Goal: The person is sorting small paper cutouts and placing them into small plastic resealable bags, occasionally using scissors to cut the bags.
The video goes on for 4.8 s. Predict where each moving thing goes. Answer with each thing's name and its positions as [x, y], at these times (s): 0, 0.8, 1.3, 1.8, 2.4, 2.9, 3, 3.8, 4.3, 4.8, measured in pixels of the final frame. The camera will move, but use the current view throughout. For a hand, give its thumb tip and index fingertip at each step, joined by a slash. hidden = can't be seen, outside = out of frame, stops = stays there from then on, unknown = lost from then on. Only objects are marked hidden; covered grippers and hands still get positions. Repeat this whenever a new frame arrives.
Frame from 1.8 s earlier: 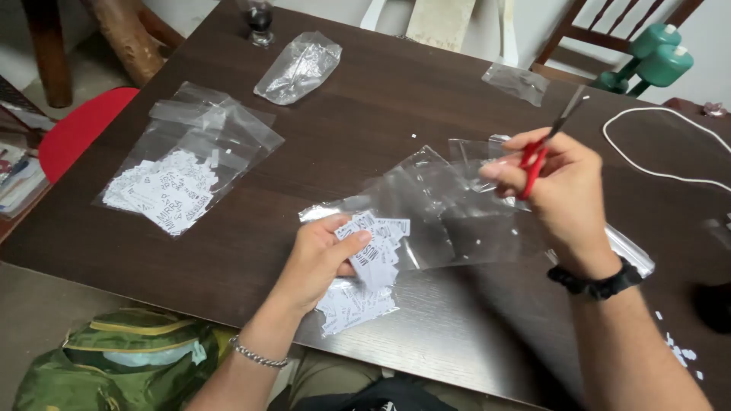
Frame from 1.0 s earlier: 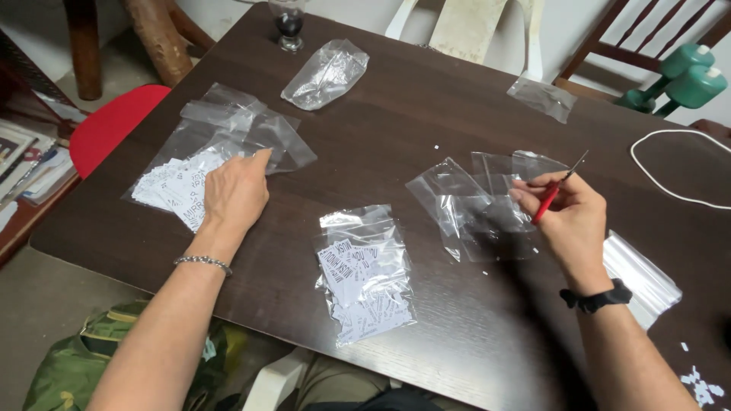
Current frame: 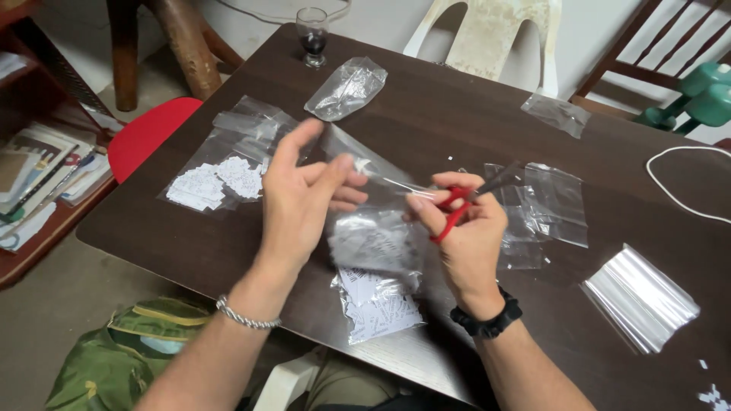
red-handled scissors: [471, 199] [606, 216] [495, 206] [528, 196] [499, 319] [493, 299] [496, 294] [503, 316] [496, 325] [504, 322]
clear bag of MIRRA paper labels: [371, 217] [438, 224] [434, 253] [428, 239] [390, 211] [402, 240] [399, 244] [415, 252] [423, 261] [428, 264]
left hand: [347, 157]/[318, 129] [415, 217]/[383, 172] [415, 259]/[408, 211] [428, 263]/[426, 232] [381, 226]/[376, 215] [395, 260]/[396, 243] [397, 265]/[396, 240] [408, 268]/[409, 255] [416, 276]/[417, 263] [418, 276]/[422, 264]
right hand: [409, 201]/[435, 178] [530, 185]/[568, 175] [448, 219]/[460, 182] [469, 195]/[490, 179] [536, 355]/[451, 351] [544, 326]/[452, 331] [553, 320]/[458, 329] [582, 352]/[475, 365] [536, 380]/[469, 377] [557, 379]/[478, 377]

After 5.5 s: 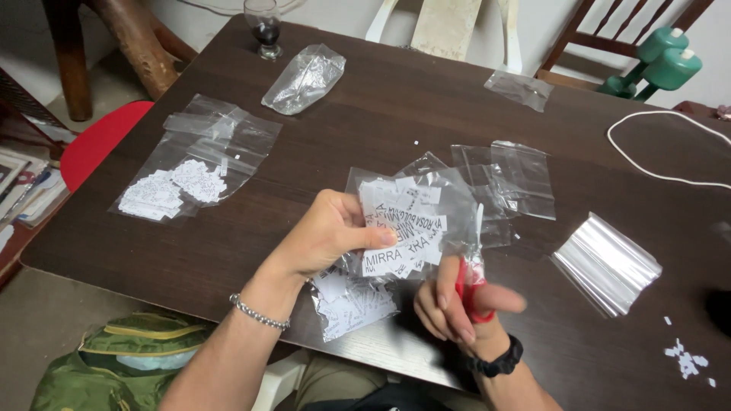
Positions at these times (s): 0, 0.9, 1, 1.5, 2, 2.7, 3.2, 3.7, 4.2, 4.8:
red-handled scissors: [472, 269] [485, 232] [489, 229] [513, 216] [492, 204] [542, 167] [473, 193] [475, 201] [401, 236] [429, 221]
clear bag of MIRRA paper labels: [402, 225] [408, 223] [407, 225] [409, 226] [392, 222] [299, 209] [327, 259] [331, 237] [310, 267] [303, 260]
clear bag of VAINILLA paper labels: [209, 168] [209, 168] [209, 168] [209, 168] [209, 168] [209, 168] [209, 168] [209, 168] [209, 168] [217, 145]
clear plastic bag offcut: hidden hidden hidden hidden [447, 225] [457, 185] [426, 196] [431, 214] [455, 197] [455, 197]
left hand: [395, 242]/[401, 225] [399, 241]/[399, 225] [399, 243]/[398, 227] [393, 246]/[394, 230] [387, 243]/[385, 229] [346, 224]/[349, 206] [377, 227]/[380, 219] [357, 208]/[354, 184] [321, 241]/[320, 215] [243, 155]/[243, 155]
right hand: [513, 301]/[447, 307] [533, 266]/[448, 279] [562, 257]/[451, 276] [565, 259]/[467, 252] [449, 215]/[469, 184] [492, 178]/[507, 152] [419, 214]/[439, 183] [421, 223]/[440, 193] [374, 244]/[383, 217] [389, 228]/[406, 204]

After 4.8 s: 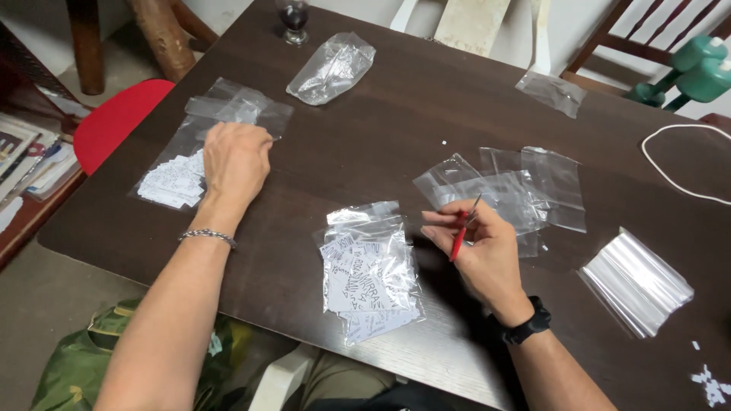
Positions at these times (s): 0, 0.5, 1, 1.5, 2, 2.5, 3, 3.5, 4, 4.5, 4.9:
red-handled scissors: [465, 228] [438, 182] [499, 169] [632, 206] [548, 247] [574, 301] [526, 250] [571, 243] [640, 272] [505, 359] [508, 322]
clear bag of VAINILLA paper labels: [242, 131] [353, 177] [409, 201] [503, 315] [451, 243] [469, 274] [462, 272] [459, 267] [426, 258] [416, 269] [428, 284]
left hand: [268, 143]/[267, 143] [298, 125]/[297, 124] [380, 234]/[408, 217] [458, 289]/[477, 259] [430, 244]/[408, 236] [435, 248]/[432, 258] [455, 262]/[450, 241] [442, 273]/[457, 255] [421, 258]/[414, 248] [412, 261]/[400, 238] [421, 282]/[414, 261]
right hand: [422, 232]/[441, 209] [381, 194]/[413, 152] [433, 182]/[465, 135] [608, 267]/[538, 158] [533, 244]/[509, 220] [507, 266]/[561, 240] [472, 254]/[489, 217] [509, 235]/[526, 206] [607, 291]/[560, 267] [562, 408]/[455, 401] [570, 359]/[468, 368]

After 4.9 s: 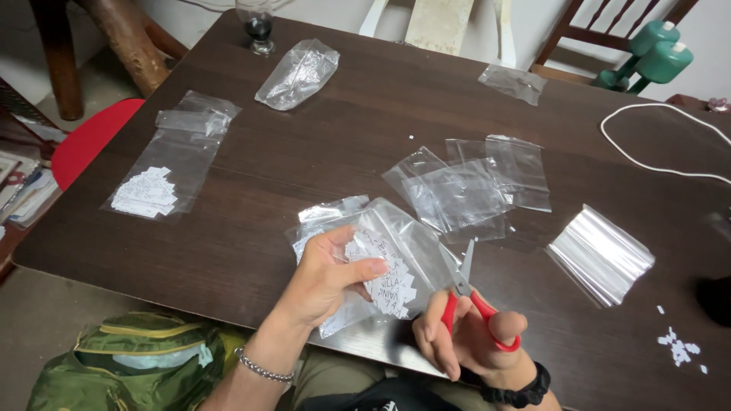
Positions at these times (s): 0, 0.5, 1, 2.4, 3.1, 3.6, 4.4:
red-handled scissors: [465, 292] [476, 302] [482, 306] [507, 296] [506, 286] [513, 266] [549, 165]
clear bag of VAINILLA paper labels: [391, 265] [396, 262] [406, 269] [434, 279] [440, 281] [439, 283] [358, 216]
left hand: [387, 265]/[380, 247] [393, 262]/[388, 217] [401, 272]/[407, 236] [425, 290]/[445, 252] [433, 296]/[454, 261] [430, 298]/[451, 266] [363, 227]/[366, 219]
right hand: [521, 319]/[433, 340] [534, 336]/[457, 356] [545, 342]/[462, 361] [572, 330]/[475, 351] [566, 324]/[479, 338] [556, 294]/[492, 318] [500, 192]/[520, 167]

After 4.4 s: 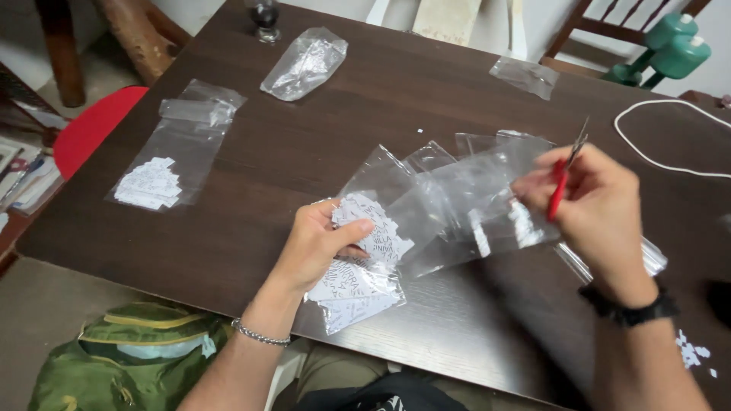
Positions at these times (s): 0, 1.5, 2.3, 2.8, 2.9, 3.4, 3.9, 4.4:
red-handled scissors: [568, 166] [422, 226] [409, 192] [406, 180] [419, 183] [471, 178] [429, 195] [486, 169]
clear bag of VAINILLA paper labels: [372, 217] [305, 265] stops
clear bag of small paper labels: [162, 167] [162, 167] [171, 175] [326, 206] [337, 195] [353, 202] [373, 234] [404, 218]
left hand: [373, 225]/[375, 217] [262, 181]/[242, 167] [161, 152]/[143, 151] [301, 198]/[287, 184] [304, 200]/[274, 153] [337, 196]/[323, 197] [373, 213]/[354, 213] [393, 248]/[382, 205]
right hand: [515, 192]/[536, 167] [391, 234]/[406, 209] [364, 219]/[374, 195] [352, 196]/[375, 160] [362, 197]/[394, 150] [414, 181]/[449, 136] [387, 207]/[393, 163] [432, 174]/[458, 150]

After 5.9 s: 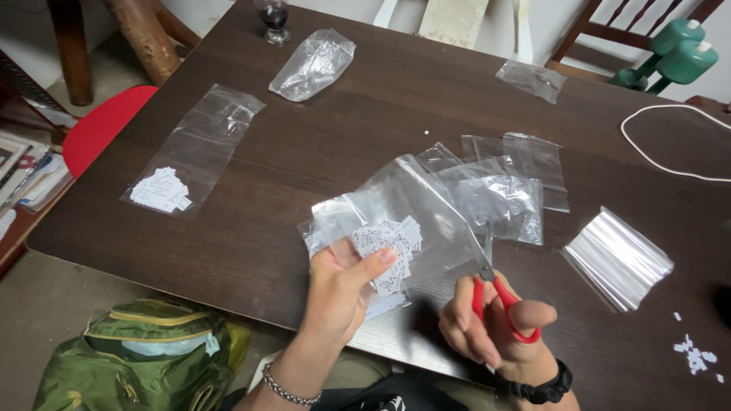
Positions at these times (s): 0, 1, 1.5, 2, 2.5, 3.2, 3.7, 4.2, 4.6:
red-handled scissors: [488, 277] [508, 278] [512, 266] [515, 262] [537, 254] [529, 215] [572, 125] [593, 133] [398, 349]
clear bag of small paper labels: [394, 234] [416, 245] [429, 249] [439, 255] [444, 269] [426, 246] [440, 286] stops
clear plastic bag offcut: hidden hidden hidden hidden hidden [474, 248] [479, 174] [501, 174] [501, 174]
left hand: [395, 254]/[387, 227] [419, 262]/[389, 260] [430, 269]/[426, 257] [439, 277]/[442, 256] [442, 290]/[441, 276] [423, 266]/[426, 249] [384, 245]/[386, 243] [259, 212]/[253, 194] [211, 175]/[210, 173]
right hand: [543, 314]/[463, 330] [585, 312]/[478, 331] [593, 294]/[485, 319] [572, 302]/[493, 317] [611, 289]/[508, 287] [469, 235]/[487, 215] [507, 153]/[532, 134] [548, 139]/[576, 130] [383, 343]/[364, 316]

